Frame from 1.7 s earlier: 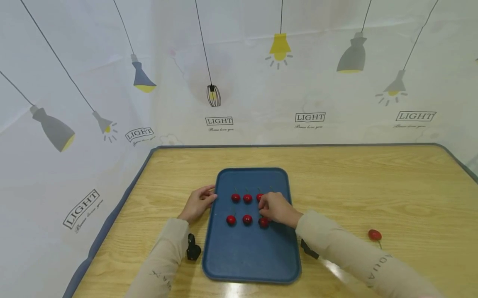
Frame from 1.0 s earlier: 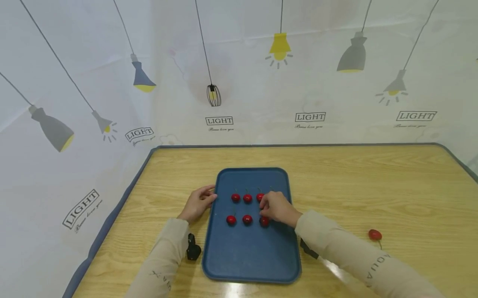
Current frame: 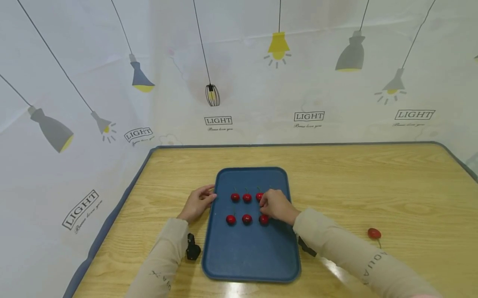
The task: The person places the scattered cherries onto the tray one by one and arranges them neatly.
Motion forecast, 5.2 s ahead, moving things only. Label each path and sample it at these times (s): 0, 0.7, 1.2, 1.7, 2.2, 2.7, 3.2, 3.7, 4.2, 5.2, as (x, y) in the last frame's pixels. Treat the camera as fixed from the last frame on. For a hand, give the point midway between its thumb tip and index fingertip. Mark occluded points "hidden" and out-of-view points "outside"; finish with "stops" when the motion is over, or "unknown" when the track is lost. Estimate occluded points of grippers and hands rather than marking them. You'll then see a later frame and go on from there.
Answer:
red cherry: (374, 233) (374, 233) (374, 233) (374, 233) (374, 233) (374, 233) (372, 234) (371, 234) (361, 231) (355, 232)
right hand: (261, 205) (260, 205) (261, 205) (286, 194) (330, 198) (360, 217) (371, 228) (364, 231) (353, 228) (353, 230)

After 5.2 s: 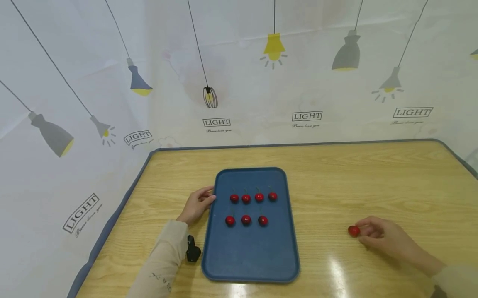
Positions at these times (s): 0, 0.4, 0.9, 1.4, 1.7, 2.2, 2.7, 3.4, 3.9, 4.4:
red cherry: (354, 231) (350, 230) (345, 228) (338, 228) (334, 229) (334, 230) (324, 223) (311, 221) (286, 220) (279, 219)
right hand: (352, 229) (350, 223) (340, 215) (334, 213) (332, 214) (327, 213) (323, 209) (306, 205) (283, 204) (276, 204)

